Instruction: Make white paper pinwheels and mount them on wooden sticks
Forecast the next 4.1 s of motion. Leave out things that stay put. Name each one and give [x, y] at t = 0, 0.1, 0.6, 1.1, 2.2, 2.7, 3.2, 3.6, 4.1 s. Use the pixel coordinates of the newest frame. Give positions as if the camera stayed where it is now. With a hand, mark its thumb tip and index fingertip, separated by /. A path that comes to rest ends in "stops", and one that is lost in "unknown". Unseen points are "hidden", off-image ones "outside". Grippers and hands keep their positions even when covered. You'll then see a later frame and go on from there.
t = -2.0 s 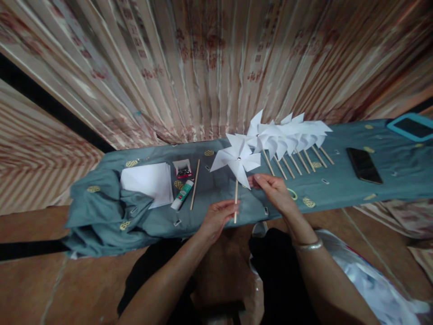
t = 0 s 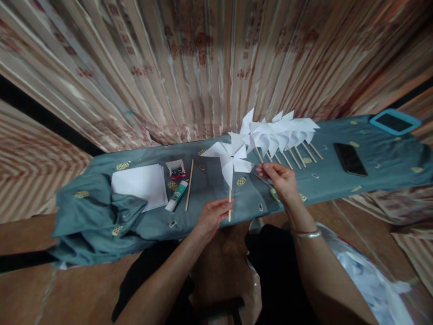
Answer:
right hand: [263, 163]/[259, 168] [264, 162]/[261, 167] [262, 159]/[258, 158] [259, 160]/[255, 162] [254, 164]/[249, 169] [250, 167]/[244, 174] [244, 171]/[239, 179] [241, 173]/[237, 181] [238, 174]/[233, 183]

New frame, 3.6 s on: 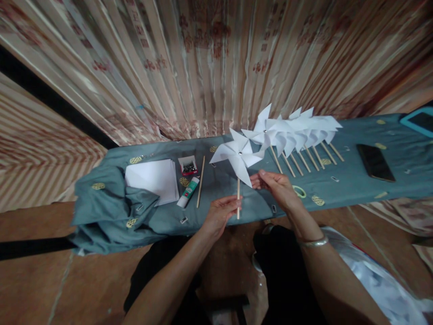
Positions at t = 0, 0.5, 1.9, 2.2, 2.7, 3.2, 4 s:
right hand: [258, 172]/[251, 180] [254, 172]/[247, 181] [275, 159]/[270, 161] [272, 161]/[266, 165] [266, 167]/[258, 171] [259, 171]/[253, 175] [254, 174]/[248, 181]

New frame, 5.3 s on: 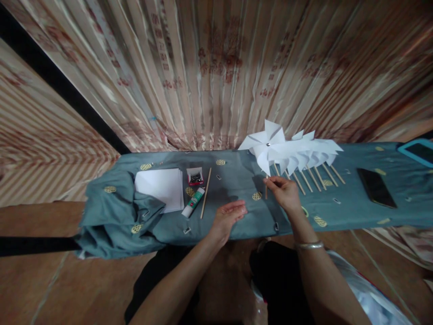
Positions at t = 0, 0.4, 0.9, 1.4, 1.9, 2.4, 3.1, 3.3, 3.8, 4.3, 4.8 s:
white paper pinwheel on a wooden stick: [267, 149] [262, 151] [261, 152] [260, 154] [259, 155] [251, 158] stops
left hand: [249, 208]/[245, 203] [247, 207]/[244, 203] [247, 205]/[245, 202] [246, 206]/[245, 203] [245, 209]/[244, 207] [229, 212]/[228, 214] [168, 205]/[172, 198] [170, 208]/[174, 201] [176, 208]/[178, 201] [176, 207]/[178, 205] [176, 208]/[179, 206]
right hand: [263, 179]/[263, 183] [264, 178]/[264, 179] [264, 177]/[264, 178] [263, 177]/[266, 180] [264, 179]/[268, 182] [264, 180]/[266, 183] [260, 184]/[262, 181] [261, 183]/[263, 183] [258, 186]/[260, 185] [240, 197]/[241, 195] [216, 235]/[211, 234]

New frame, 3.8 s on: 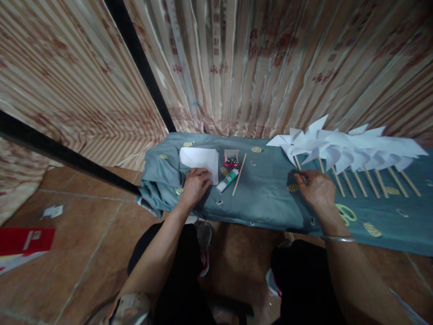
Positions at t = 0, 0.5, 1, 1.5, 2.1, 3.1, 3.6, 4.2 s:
white square paper sheet: [200, 162] [200, 162] [200, 162] [200, 162] [200, 162] [199, 162] [198, 162] [202, 127]
left hand: [210, 181]/[212, 176] [211, 180]/[212, 180] [210, 181]/[212, 180] [204, 179]/[209, 174] [198, 181]/[204, 171] [195, 180]/[201, 171] [194, 175]/[200, 167] [191, 167]/[173, 147]
right hand: [296, 175]/[297, 176] [274, 183]/[274, 182] [254, 201]/[248, 201] [216, 238]/[213, 242] [204, 184]/[209, 169] [206, 178]/[208, 181] [205, 174]/[207, 176] [223, 118]/[223, 119]

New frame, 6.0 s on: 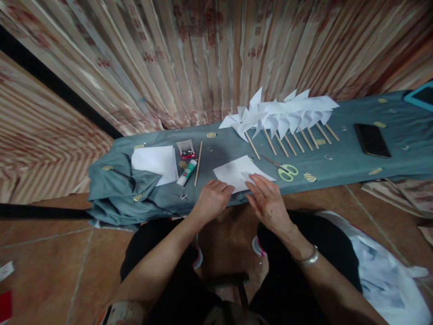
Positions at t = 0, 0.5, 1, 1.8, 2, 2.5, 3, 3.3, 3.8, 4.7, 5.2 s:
white square paper sheet: [241, 173] [241, 171] [240, 169] [239, 169] [239, 169] [239, 170] [243, 172] [243, 172] [246, 165] [241, 175] [239, 178]
left hand: [230, 193]/[232, 192] [224, 184]/[227, 175] [244, 204]/[247, 184] [243, 207]/[245, 186] [243, 208]/[245, 186] [239, 206]/[244, 185] [226, 204]/[230, 185] [226, 206]/[230, 185] [228, 203]/[225, 181] [232, 186]/[237, 188] [228, 191]/[233, 192]
right hand: [251, 194]/[244, 184] [252, 175]/[250, 174] [250, 168]/[251, 163] [248, 168]/[246, 163] [245, 170]/[245, 163] [243, 176]/[244, 163] [269, 180]/[270, 168] [278, 176]/[273, 167] [267, 169]/[266, 170] [252, 190]/[245, 184] [256, 191]/[245, 187]

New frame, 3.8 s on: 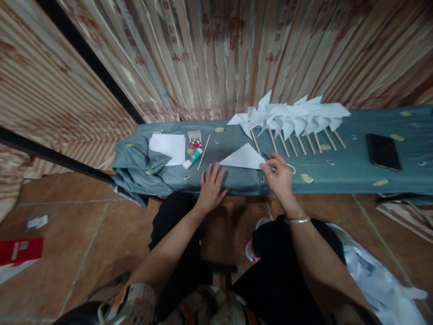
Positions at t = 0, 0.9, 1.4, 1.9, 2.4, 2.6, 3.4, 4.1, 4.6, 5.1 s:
white square paper sheet: [245, 158] [239, 165] [237, 168] [233, 172] [234, 168] stops
left hand: [224, 190]/[224, 170] [230, 174]/[234, 177] [226, 178]/[230, 181] [223, 179]/[226, 181] [232, 186]/[238, 174] [235, 194]/[239, 179] [236, 191]/[238, 175] [234, 192]/[237, 177] [234, 192]/[237, 177] [231, 190]/[236, 177]
right hand: [264, 163]/[264, 165] [247, 179]/[241, 175] [251, 182]/[242, 178] [249, 177]/[247, 182] [245, 169]/[247, 174] [246, 169]/[248, 174] [246, 169]/[248, 173] [246, 168]/[247, 172] [238, 175]/[239, 167] [240, 178]/[241, 169]

